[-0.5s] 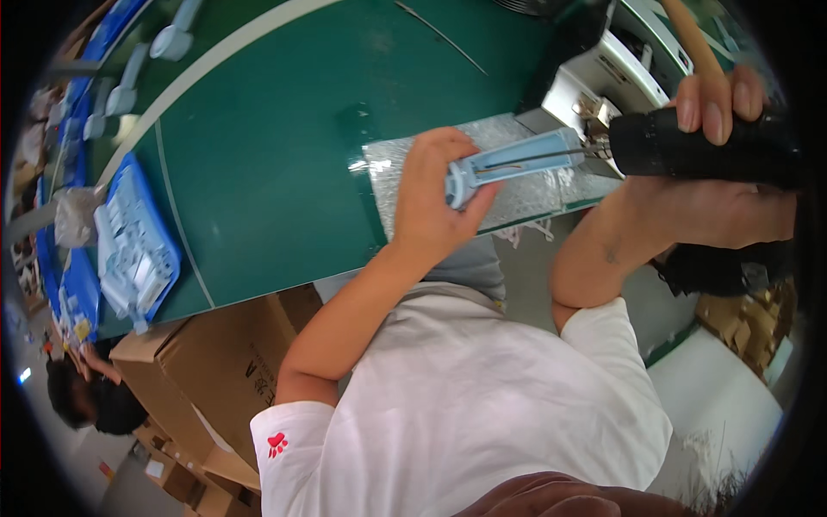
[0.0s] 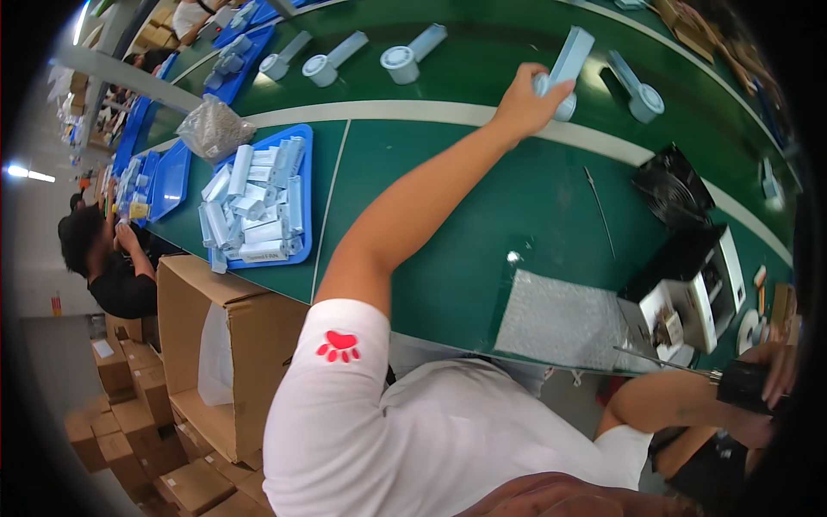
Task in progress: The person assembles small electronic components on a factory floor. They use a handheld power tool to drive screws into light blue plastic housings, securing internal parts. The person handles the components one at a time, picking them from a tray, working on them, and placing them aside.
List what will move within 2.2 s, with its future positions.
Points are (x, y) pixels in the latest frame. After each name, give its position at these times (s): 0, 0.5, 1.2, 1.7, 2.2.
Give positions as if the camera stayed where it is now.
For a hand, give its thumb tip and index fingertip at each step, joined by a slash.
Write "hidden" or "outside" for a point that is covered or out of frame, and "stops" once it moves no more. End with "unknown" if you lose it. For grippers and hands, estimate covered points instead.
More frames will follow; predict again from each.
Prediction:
light blue plastic housing: (565, 72) (676, 155) (676, 155) hidden hidden
light blue plastic housing: (412, 54) (457, 61) (578, 298) (590, 310) (591, 309)
black electric screwdriver: (747, 385) (738, 384) (737, 356) hidden hidden
left hand: (567, 94)/(535, 72) (469, 78)/(441, 68) (569, 317)/(565, 295) (574, 326)/(575, 302) (575, 326)/(576, 304)

